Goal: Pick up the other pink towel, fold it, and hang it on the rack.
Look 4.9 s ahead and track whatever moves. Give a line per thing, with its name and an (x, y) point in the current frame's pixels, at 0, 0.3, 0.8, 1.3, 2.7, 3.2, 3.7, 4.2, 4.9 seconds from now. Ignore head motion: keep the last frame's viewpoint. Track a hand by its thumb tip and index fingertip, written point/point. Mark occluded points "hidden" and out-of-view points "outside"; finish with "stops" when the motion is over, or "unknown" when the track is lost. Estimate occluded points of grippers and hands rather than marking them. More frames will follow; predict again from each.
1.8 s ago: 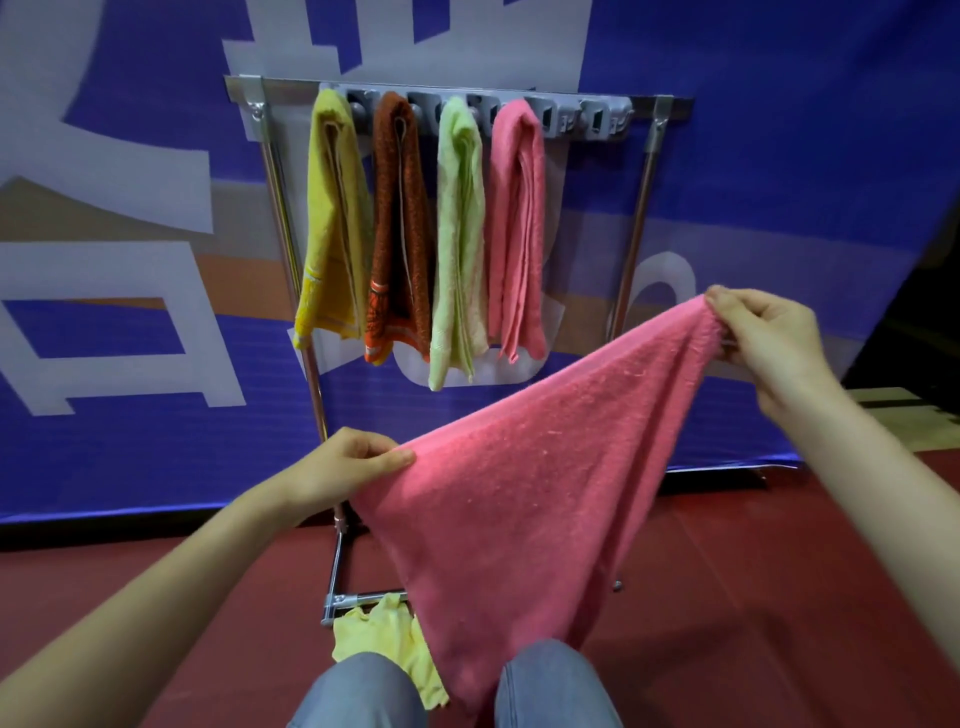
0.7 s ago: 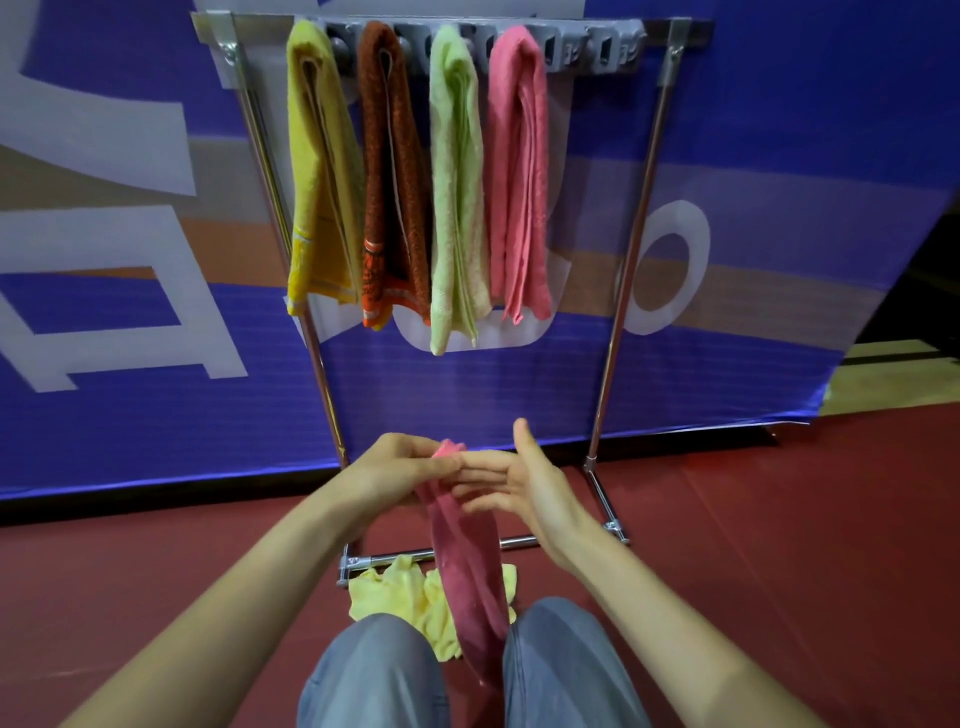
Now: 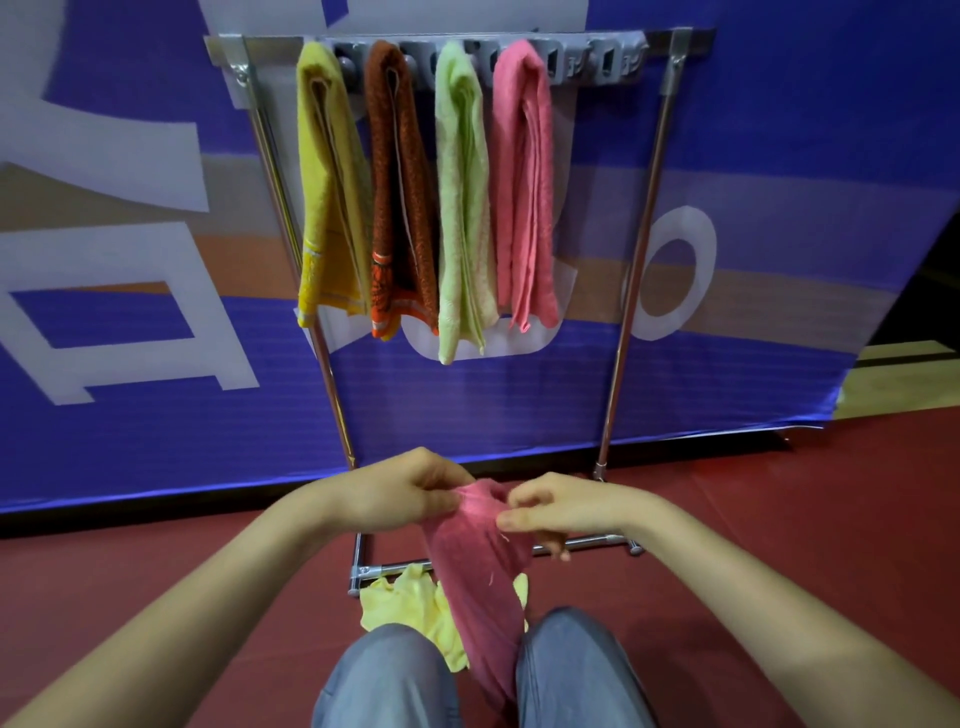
pink towel: (483, 578) (474, 571) (486, 548) (500, 538) (461, 569) (475, 562) (482, 550) (416, 512) (487, 543)
left hand: (464, 494)/(482, 508) (413, 476)/(423, 483) (380, 433)/(420, 416) (404, 435)/(439, 412) (452, 446)/(448, 404) (459, 436)/(468, 407) (490, 412)/(485, 413) (387, 346)/(379, 357) (433, 434)/(460, 436)
right hand: (490, 522)/(521, 531) (532, 513)/(550, 512) (549, 489)/(552, 475) (571, 423)/(588, 423) (482, 452)/(464, 424) (474, 435)/(473, 451) (493, 409)/(482, 428) (461, 546)/(453, 542) (457, 441)/(449, 450)

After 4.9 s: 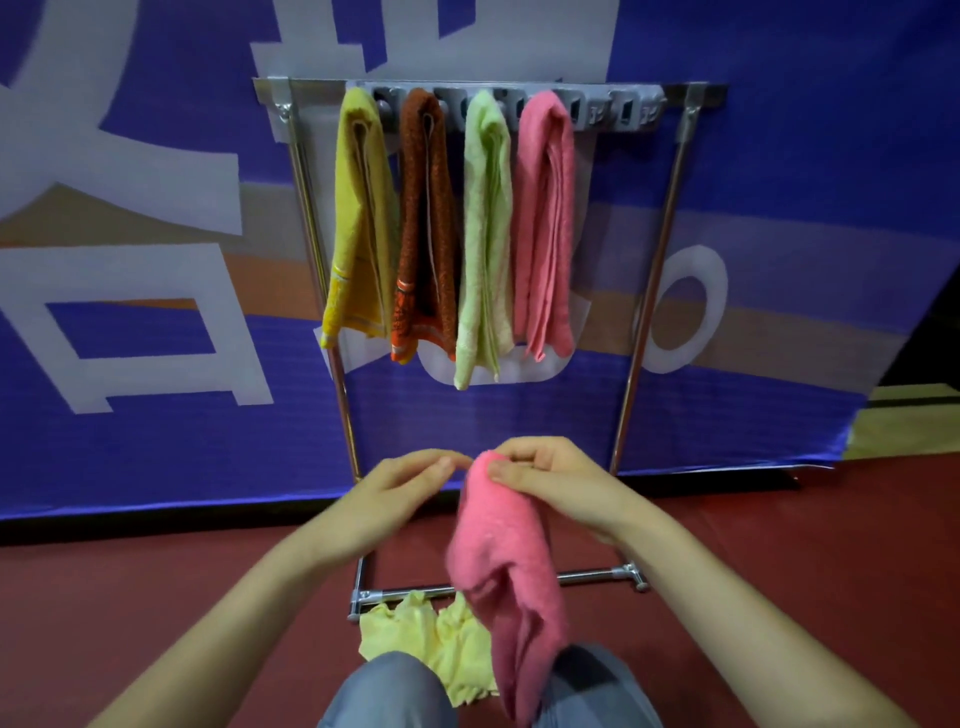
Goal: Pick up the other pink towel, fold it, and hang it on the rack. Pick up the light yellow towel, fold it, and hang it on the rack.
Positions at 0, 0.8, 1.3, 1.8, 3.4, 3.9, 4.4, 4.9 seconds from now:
pink towel: (507, 570) (470, 505) (600, 508) (652, 512) hidden hidden (604, 229) (604, 229)
left hand: (456, 460)/(480, 463) (427, 383)/(445, 415) (592, 277)/(639, 324) (623, 309)/(695, 349) unknown
right hand: (479, 468)/(472, 476) (523, 407)/(490, 424) (608, 305)/(581, 352) (673, 310)/(619, 338) unknown

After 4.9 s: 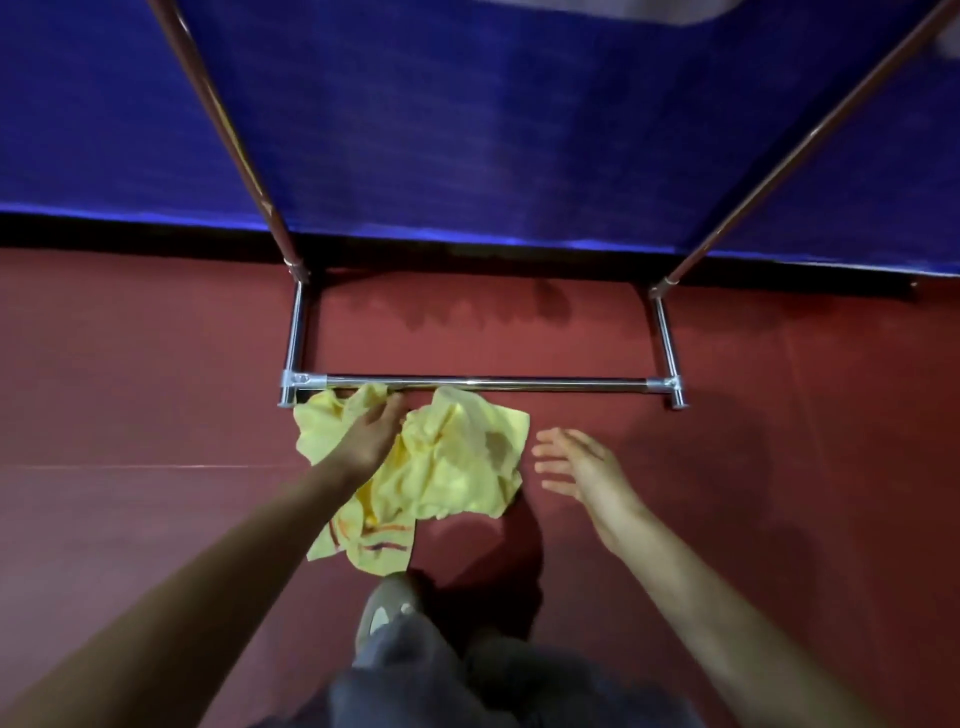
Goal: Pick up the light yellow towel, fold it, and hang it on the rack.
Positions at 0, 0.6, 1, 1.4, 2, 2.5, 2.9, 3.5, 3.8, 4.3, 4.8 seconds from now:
light yellow towel: (468, 455) (480, 467) (560, 522) (587, 654) hidden hidden hidden hidden hidden hidden hidden
left hand: (403, 392)/(415, 407) (512, 459)/(501, 444) (557, 517)/(602, 447) outside/(600, 542) unknown
right hand: (549, 435)/(531, 441) (564, 454)/(548, 457) (609, 372)/(553, 428) (719, 477)/(642, 477) unknown

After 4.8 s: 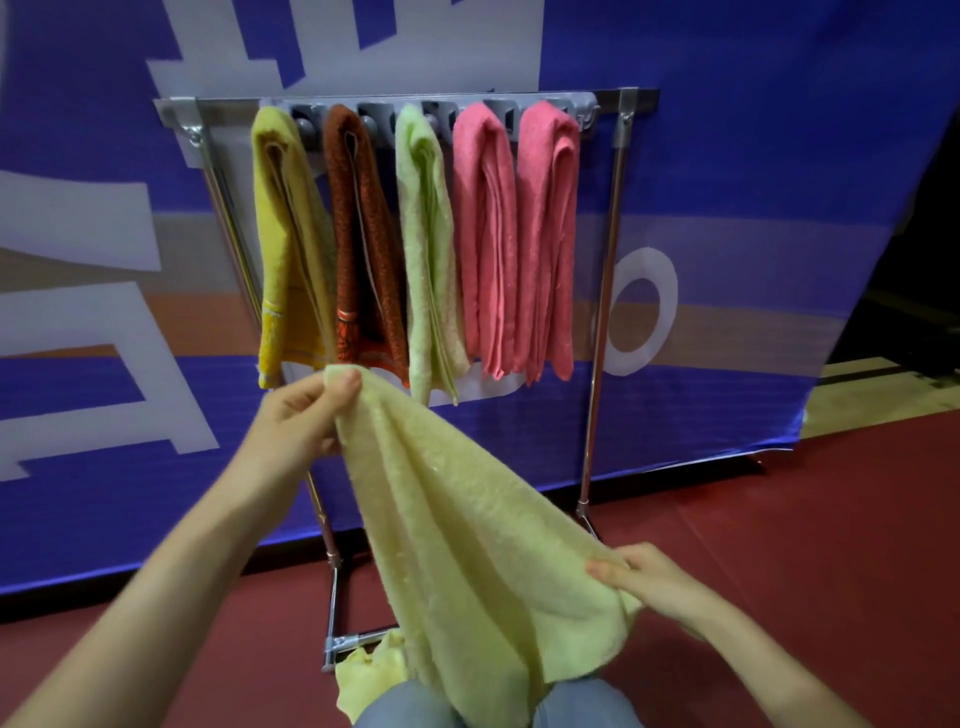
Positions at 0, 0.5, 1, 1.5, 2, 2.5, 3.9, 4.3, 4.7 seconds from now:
light yellow towel: (480, 555) (471, 592) (508, 634) (486, 636) (474, 660) (477, 651) (491, 605) (496, 613) (493, 588)
left hand: (356, 370)/(387, 398) (417, 494)/(429, 523) (503, 534)/(510, 511) (491, 545)/(497, 516) (485, 563)/(493, 517) (477, 553)/(507, 550) (418, 488)/(436, 527) (405, 495)/(440, 534) (417, 461)/(449, 498)
right hand: (580, 564)/(604, 586) (539, 516)/(518, 555) (513, 482)/(462, 532) (504, 489)/(438, 539) (503, 488)/(424, 547) (508, 502)/(435, 556) (540, 558)/(522, 534) (547, 589)/(549, 574) (574, 577)/(593, 579)

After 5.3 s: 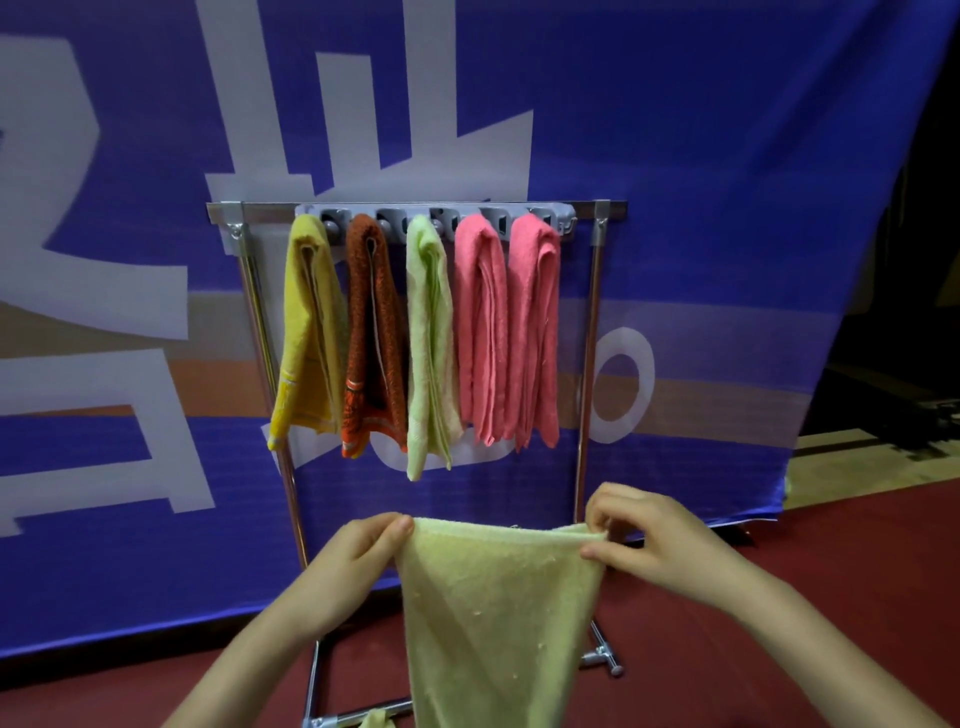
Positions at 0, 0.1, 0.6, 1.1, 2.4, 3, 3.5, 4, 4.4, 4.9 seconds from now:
light yellow towel: (492, 623) (494, 626) (510, 608) (509, 626) (498, 591) (501, 591) (462, 534) (428, 543) (485, 593) (460, 566)
left hand: (411, 511)/(417, 557) (414, 506)/(426, 547) (416, 466)/(455, 483) (482, 466)/(514, 488) (511, 460)/(498, 429) (505, 442)/(508, 456) (459, 347)/(462, 356) (300, 383)/(297, 384) (452, 473)/(481, 495) (446, 421)/(461, 455)
right hand: (577, 553)/(595, 548) (578, 544)/(602, 538) (585, 474)/(607, 480) (519, 460)/(501, 478) (509, 484)/(498, 492) (512, 478)/(505, 492) (486, 582)/(475, 572) (482, 548)/(482, 555) (461, 489)/(450, 501) (528, 504)/(481, 517)

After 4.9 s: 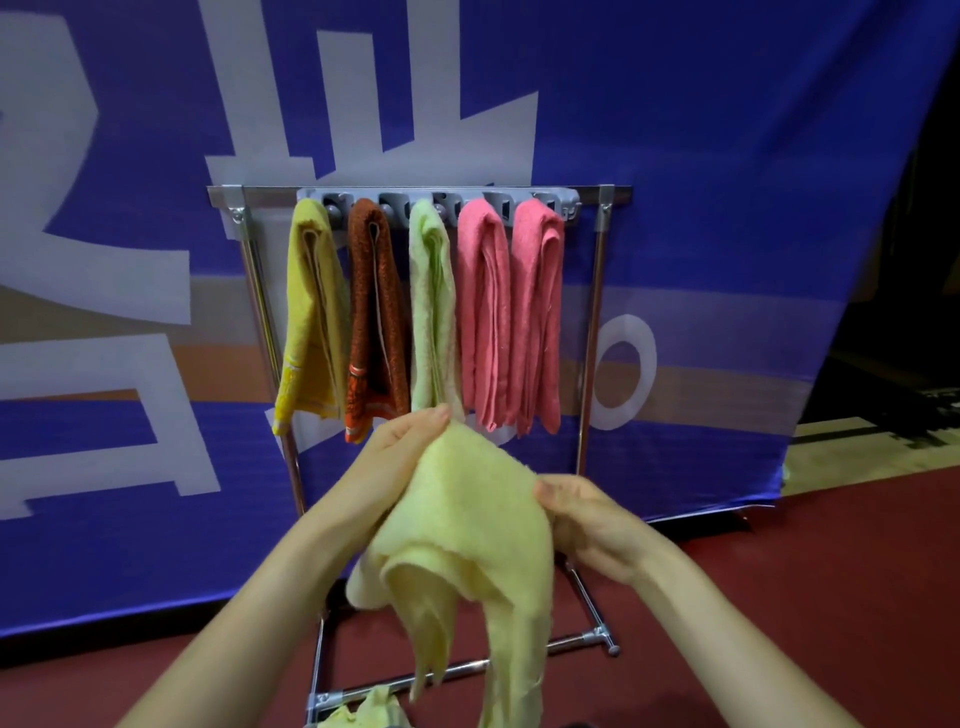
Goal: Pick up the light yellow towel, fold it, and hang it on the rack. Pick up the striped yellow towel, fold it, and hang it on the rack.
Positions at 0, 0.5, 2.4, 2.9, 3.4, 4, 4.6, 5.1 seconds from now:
light yellow towel: (465, 548) (524, 550) (595, 249) (581, 291) (585, 287) hidden hidden hidden
striped yellow towel: (367, 710) (367, 710) (367, 710) (367, 710) (367, 710) (367, 710) outside outside
left hand: (451, 406)/(466, 440) (512, 378)/(530, 406) unknown
right hand: (533, 488)/(485, 501) (509, 379)/(479, 402) (605, 182)/(583, 200) (594, 204)/(575, 216) (590, 290)/(577, 279) (433, 612)/(426, 618) (441, 678)/(433, 689) (428, 693)/(419, 702)

